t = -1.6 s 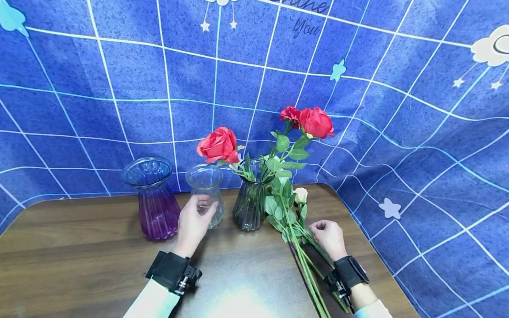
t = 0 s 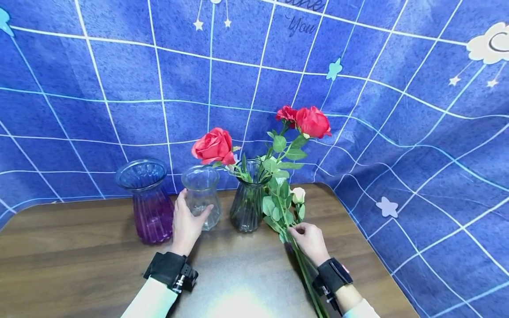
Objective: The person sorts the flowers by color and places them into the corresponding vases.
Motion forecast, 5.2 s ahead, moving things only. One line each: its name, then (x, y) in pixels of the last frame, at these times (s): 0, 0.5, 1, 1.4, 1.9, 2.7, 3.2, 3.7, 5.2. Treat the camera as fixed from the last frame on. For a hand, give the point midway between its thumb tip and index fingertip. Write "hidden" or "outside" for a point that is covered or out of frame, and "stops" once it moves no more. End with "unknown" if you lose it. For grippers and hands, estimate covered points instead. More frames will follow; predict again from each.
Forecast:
white rose with long stem: (289, 230) (288, 229) (292, 224) (301, 212) (331, 177) (344, 121) (262, 83) (218, 51) (193, 53)
right hand: (285, 230) (283, 232) (288, 228) (299, 221) (322, 201) (319, 163) (244, 126) (206, 84) (183, 92)

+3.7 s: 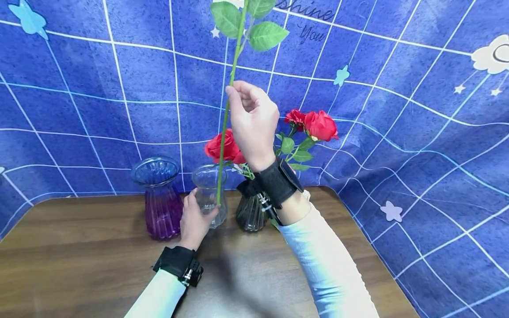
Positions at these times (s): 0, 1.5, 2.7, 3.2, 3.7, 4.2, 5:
white rose with long stem: (236, 57) (215, 59) (204, 106) (214, 122) (225, 129) (233, 131) (237, 129)
right hand: (224, 88) (201, 95) (198, 142) (205, 148) (213, 153) (220, 153) (225, 154)

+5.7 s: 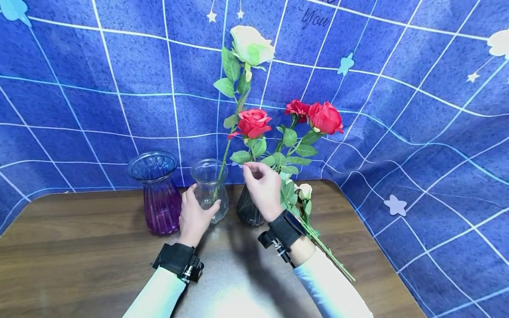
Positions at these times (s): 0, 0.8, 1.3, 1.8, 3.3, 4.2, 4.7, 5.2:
white rose with long stem: hidden hidden (303, 229) (302, 232) (306, 215) (356, 166) (348, 149) (310, 114)
right hand: (239, 165) (300, 191) (301, 219) (297, 234) (302, 221) (341, 189) (330, 179) (293, 152)

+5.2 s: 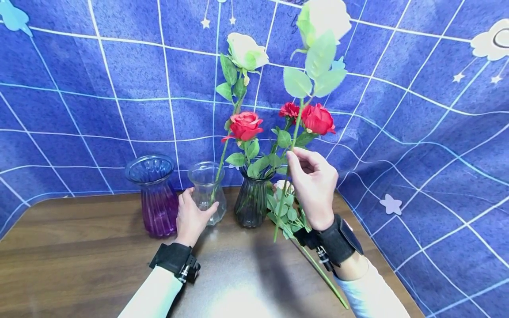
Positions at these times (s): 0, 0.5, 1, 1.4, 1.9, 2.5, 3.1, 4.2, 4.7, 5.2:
white rose with long stem: (300, 115) (280, 84) (255, 72) (247, 68) (243, 70) (239, 75) (237, 76) (234, 96) (226, 112) (225, 125)
right hand: (285, 152) (264, 118) (240, 105) (232, 102) (229, 104) (224, 108) (222, 109) (219, 122) (213, 137) (213, 145)

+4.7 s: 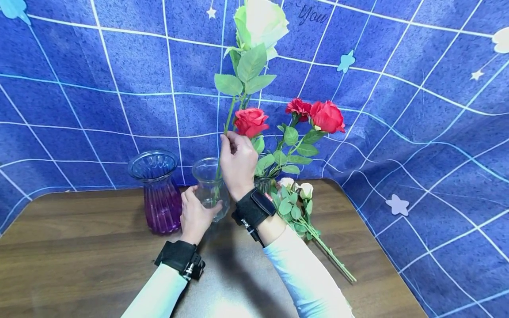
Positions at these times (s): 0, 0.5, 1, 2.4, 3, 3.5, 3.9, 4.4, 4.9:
white rose with long stem: (231, 108) (230, 121) (232, 129) (231, 143) (229, 144) stops
right hand: (218, 134) (218, 142) (219, 149) (217, 164) (216, 167) (219, 171) (225, 182) (255, 197) (285, 217)

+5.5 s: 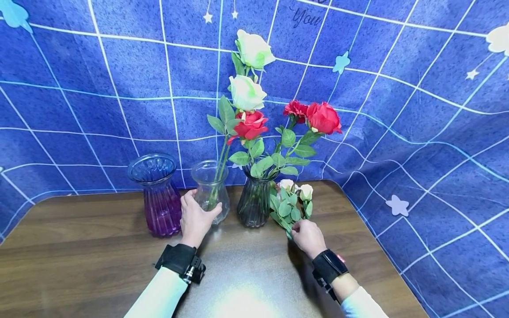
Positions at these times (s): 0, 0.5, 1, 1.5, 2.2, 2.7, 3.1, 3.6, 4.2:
white rose with long stem: (293, 231) (293, 232) (294, 226) (299, 210) (328, 180) (353, 166) (363, 154) (344, 138) (288, 129)
right hand: (287, 232) (287, 233) (289, 225) (295, 213) (322, 190) (346, 179) (353, 168) (330, 154) (274, 144)

